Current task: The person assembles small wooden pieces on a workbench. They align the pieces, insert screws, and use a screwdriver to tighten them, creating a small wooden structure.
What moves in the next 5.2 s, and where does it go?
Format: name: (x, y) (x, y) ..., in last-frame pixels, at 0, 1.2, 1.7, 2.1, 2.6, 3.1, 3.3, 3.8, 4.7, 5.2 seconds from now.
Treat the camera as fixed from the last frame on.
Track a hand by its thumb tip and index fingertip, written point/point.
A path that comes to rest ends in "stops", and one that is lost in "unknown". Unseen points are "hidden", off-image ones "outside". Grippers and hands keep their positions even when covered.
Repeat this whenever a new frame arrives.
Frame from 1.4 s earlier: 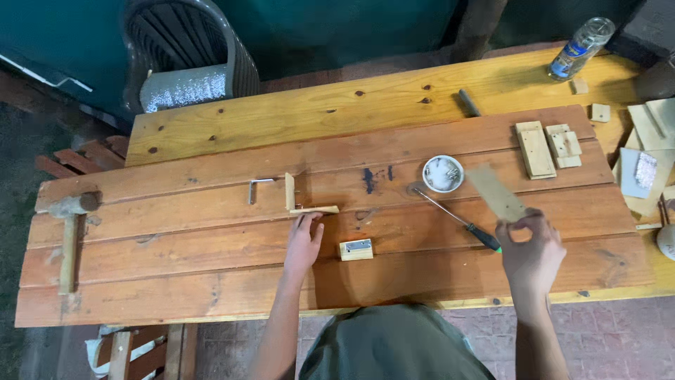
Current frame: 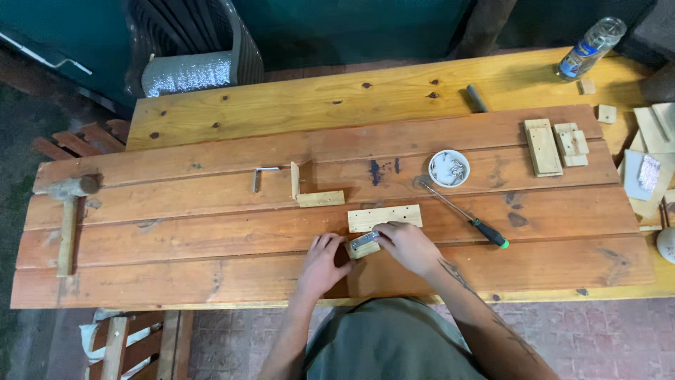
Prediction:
small wooden block with metal bracket: (363, 245) (348, 216) (346, 216) stops
left hand: (352, 265)/(346, 239) (352, 230)/(342, 204) (354, 227)/(340, 209) (356, 231)/(338, 212) (357, 235)/(343, 233) (371, 229)/(363, 211) (370, 229)/(361, 210) (367, 226)/(363, 212) stops
right hand: (377, 239)/(375, 235) (376, 215)/(374, 209) (373, 215)/(371, 209) (371, 215)/(371, 210) (370, 213)/(369, 207) (369, 213)/(369, 206) (371, 205)/(373, 195) (433, 171)/(430, 170) (368, 207)/(369, 205) (368, 208)/(368, 207)

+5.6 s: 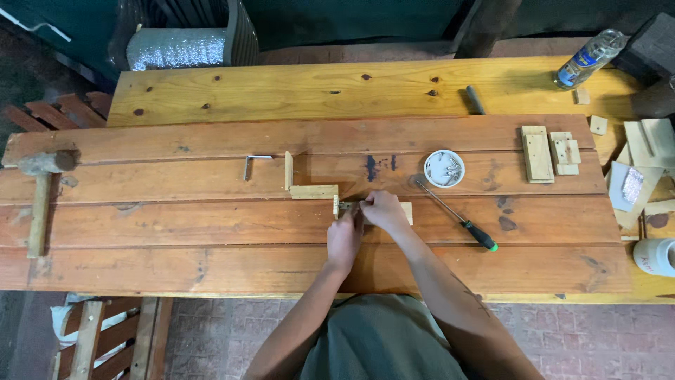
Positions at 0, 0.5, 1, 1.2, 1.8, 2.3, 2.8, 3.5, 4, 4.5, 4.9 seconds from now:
screwdriver with black and green handle: (464, 223) (464, 223) (470, 219) (471, 204) (296, 186) (296, 175) (321, 187) (368, 210) (410, 203) (362, 188) (365, 206)
right hand: (363, 208)/(364, 206) (359, 204)/(366, 208) (471, 246)/(477, 227) (475, 220)/(482, 207) (390, 189)/(392, 179) (390, 190)/(391, 180) (385, 189)/(362, 175) (392, 191)/(373, 181) (382, 197)/(370, 188) (376, 197)/(374, 192) (352, 194)/(380, 186)

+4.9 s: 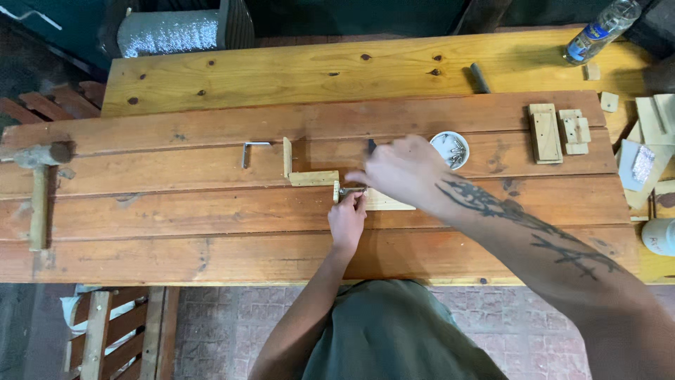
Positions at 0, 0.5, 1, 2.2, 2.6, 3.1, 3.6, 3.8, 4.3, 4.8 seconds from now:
right hand: (354, 178)/(383, 169) (379, 183)/(384, 187) (376, 184)/(391, 179) (385, 166)/(384, 183) (378, 168)/(392, 185) (369, 181)/(375, 182) (367, 166)/(370, 166) (362, 164)/(366, 166) (377, 165)/(382, 172) (380, 166)/(385, 176)

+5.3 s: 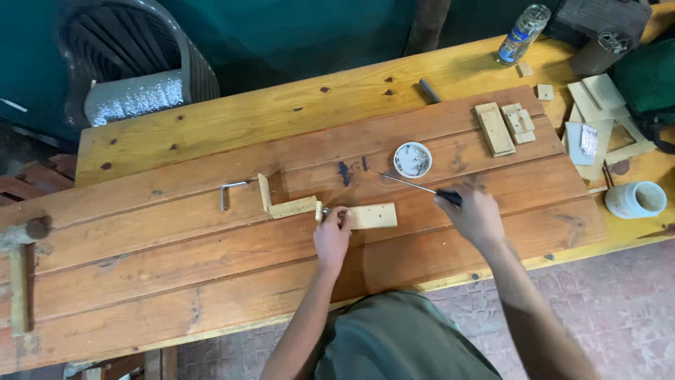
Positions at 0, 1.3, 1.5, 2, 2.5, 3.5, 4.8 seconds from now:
long wooden plank with drilled holes: (362, 217) (366, 242) stops
small wooden block with metal bracket: (321, 211) (347, 200) stops
left hand: (347, 216)/(348, 213) (363, 238)/(359, 222) (363, 237)/(357, 221) (361, 237)/(356, 223) (359, 237)/(355, 225) (358, 236)/(355, 225) (352, 214)/(352, 210)
right hand: (436, 202)/(447, 194) (375, 190)/(375, 192) (363, 204)/(362, 203) (364, 206)/(359, 204) (358, 210)/(356, 208) (352, 211)/(354, 207) (425, 207)/(441, 189)

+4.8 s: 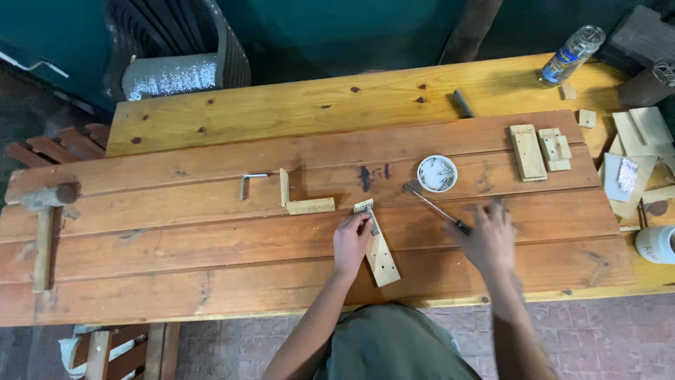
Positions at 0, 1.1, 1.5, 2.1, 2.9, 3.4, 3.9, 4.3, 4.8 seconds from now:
screwdriver with black and green handle: (448, 217) (399, 214) (397, 215) (381, 206) (384, 194) (392, 200) (393, 198) (386, 198) (378, 207)
right hand: (447, 224)/(466, 208) (404, 219)/(403, 210) (401, 221)/(401, 209) (384, 209)/(376, 201) (390, 206)/(375, 196) (382, 192)/(416, 189) (381, 206)/(410, 191) (401, 209)/(388, 208) (400, 210)/(399, 211)

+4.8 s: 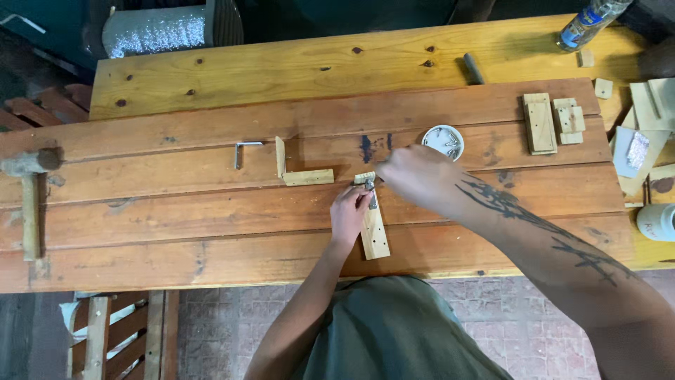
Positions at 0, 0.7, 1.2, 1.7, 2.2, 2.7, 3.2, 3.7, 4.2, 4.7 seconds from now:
right hand: (403, 183)/(402, 184) (400, 185)/(392, 191) (394, 170)/(403, 174) (397, 184)/(400, 193) (399, 176)/(399, 184) (394, 174)/(397, 182) (389, 176)/(393, 184) (392, 180)/(397, 190) (386, 183)/(392, 174) (389, 182)/(401, 167)

